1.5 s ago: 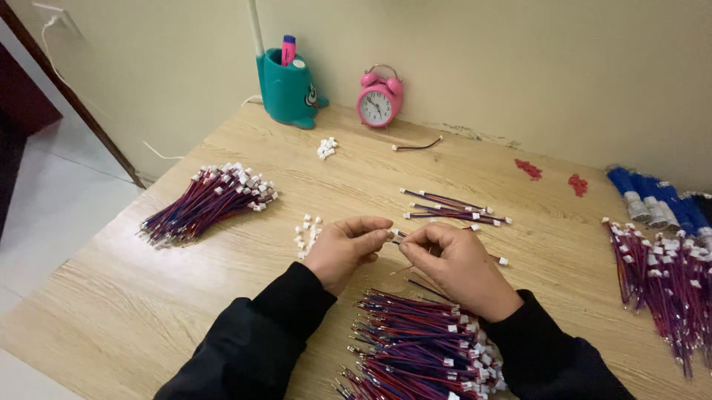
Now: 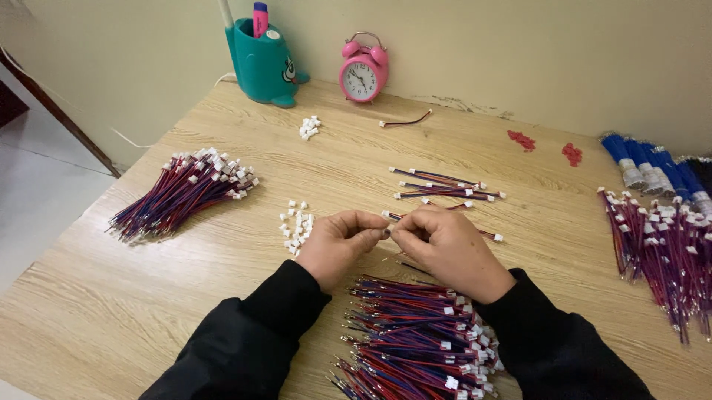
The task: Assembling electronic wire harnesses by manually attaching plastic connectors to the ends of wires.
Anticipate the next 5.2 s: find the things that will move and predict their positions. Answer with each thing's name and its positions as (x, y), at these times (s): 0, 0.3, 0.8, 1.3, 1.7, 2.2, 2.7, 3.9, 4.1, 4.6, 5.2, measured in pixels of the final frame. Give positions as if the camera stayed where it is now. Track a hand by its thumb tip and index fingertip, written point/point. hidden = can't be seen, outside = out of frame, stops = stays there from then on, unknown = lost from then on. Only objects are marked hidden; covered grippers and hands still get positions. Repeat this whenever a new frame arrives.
red and blue wire pair: (396, 240) (395, 240) (386, 227) (391, 223) (390, 222) (391, 221) (395, 222) (457, 222) (457, 222) (457, 222) (439, 211)
red and blue wire pair: hidden hidden hidden hidden hidden hidden hidden (446, 255) (449, 248) (429, 257) (397, 249)
small white plastic connector: (388, 229) (389, 230) (374, 221) (376, 223) (377, 222) (378, 222) (380, 220) (408, 223) stops
left hand: (383, 232)/(386, 221) (382, 231)/(387, 221) (372, 222)/(374, 212) (374, 225)/(376, 215) (374, 225)/(377, 215) (376, 225)/(377, 215) (378, 223)/(380, 213) (431, 315)/(425, 306) (439, 268)/(436, 228) (427, 263)/(425, 259) (394, 251)/(396, 248)
right hand: (396, 235)/(394, 237) (396, 233)/(392, 234) (387, 237)/(383, 237) (392, 229)/(393, 231) (395, 226)/(394, 227) (396, 225)/(393, 228) (393, 225)/(391, 226) (489, 274)/(489, 280) (481, 262)/(480, 266) (435, 261)/(437, 264) (460, 224)/(458, 200)

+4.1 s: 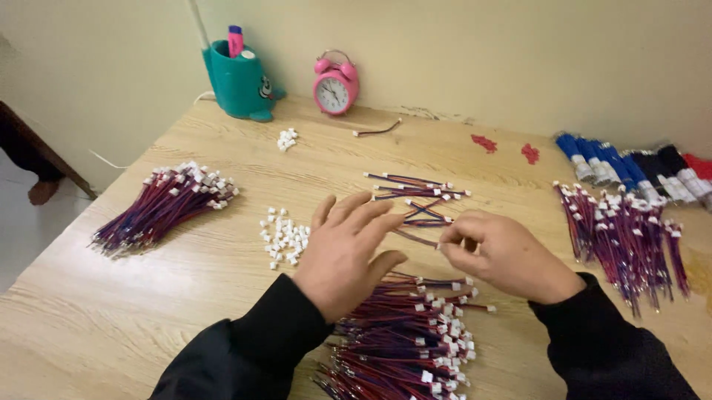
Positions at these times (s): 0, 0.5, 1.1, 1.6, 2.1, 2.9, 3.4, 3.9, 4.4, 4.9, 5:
red and blue wire pair: (425, 209) (425, 209) (408, 207) (391, 191) (394, 192) hidden hidden hidden hidden hidden hidden
red and blue wire pair: (416, 239) (399, 248) (370, 244) (373, 241) (379, 249) (415, 193) (431, 188) (429, 173) (406, 228) (405, 220) (404, 221)
left hand: (406, 256)/(401, 219) (397, 253)/(395, 251) (367, 245)/(370, 243) (369, 241)/(372, 242) (372, 250)/(373, 251) (394, 195)/(397, 187) (406, 192)/(401, 182) (404, 204)/(406, 192) (404, 231)/(400, 207) (364, 227)/(368, 224) (360, 228)/(364, 226)
right hand: (445, 249)/(444, 253) (403, 251)/(405, 253) (429, 219)/(426, 198) (409, 205)/(411, 191) (421, 200)/(419, 189) (445, 204)/(442, 194) (455, 201)/(455, 196) (464, 186)/(458, 175) (415, 237)/(411, 214) (442, 220)/(440, 194) (446, 220)/(442, 197)

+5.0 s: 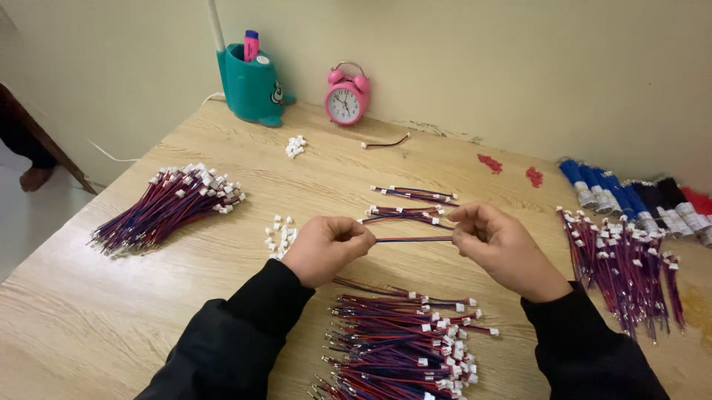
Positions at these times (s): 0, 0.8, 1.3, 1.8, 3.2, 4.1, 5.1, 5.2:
red and blue wire pair: (413, 239) (390, 239) (395, 241) (386, 249) (390, 250) stops
left hand: (368, 242)/(371, 241) (379, 242)/(380, 238) (381, 241)/(383, 239) (377, 244)/(381, 241) (337, 220)/(341, 209) (370, 249)/(374, 237) stops
right hand: (455, 240)/(452, 217) (397, 237)/(392, 239) (401, 227)/(395, 225) (388, 240)/(383, 245) (388, 245)/(384, 246) (388, 246)/(384, 250) (392, 249)/(391, 253) (393, 251)/(391, 254)

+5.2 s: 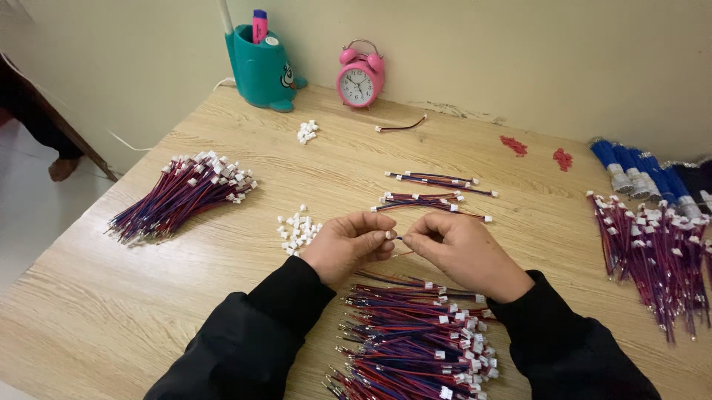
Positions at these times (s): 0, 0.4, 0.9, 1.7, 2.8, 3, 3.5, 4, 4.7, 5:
red and blue wire pair: (406, 244) (406, 246) (407, 250) (405, 244) (400, 232) stops
right hand: (409, 240)/(407, 243) (408, 241)/(409, 245) (410, 244)/(412, 247) (409, 240)/(414, 243) (404, 230)/(395, 224) (398, 240)/(393, 234) (395, 238)/(398, 239) (401, 230)/(405, 232) stops

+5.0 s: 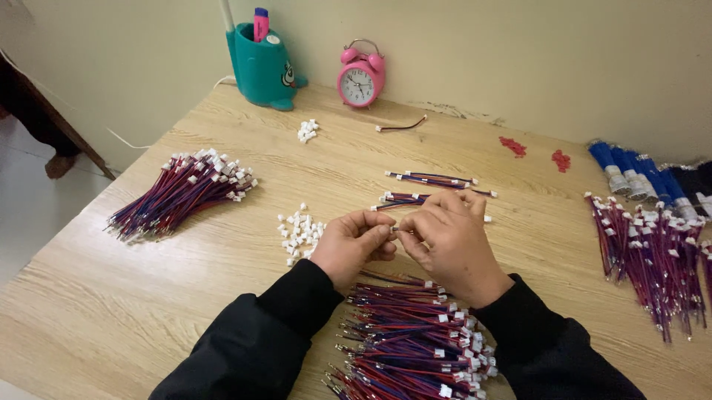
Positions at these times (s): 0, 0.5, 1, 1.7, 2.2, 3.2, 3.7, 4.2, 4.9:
red and blue wire pair: (399, 229) (412, 211) stops
red and blue wire pair: (398, 282) (403, 282) (415, 264) (416, 226) (398, 241) (403, 229) (399, 239) stops
small white plastic connector: (392, 229) (372, 211) stops
left hand: (389, 229)/(393, 223) (370, 224)/(379, 202) (412, 261)/(412, 257) (373, 232)/(375, 232) (389, 240)/(392, 238) (392, 231)/(393, 228) (380, 224)/(383, 215) (311, 208)/(302, 202) (385, 225)/(390, 220)
right hand: (401, 227)/(405, 231) (421, 280)/(429, 273) (414, 257)/(424, 263) (453, 217)/(458, 233) (399, 239)/(400, 244) (409, 227)/(407, 219) (403, 237)/(399, 237) stops

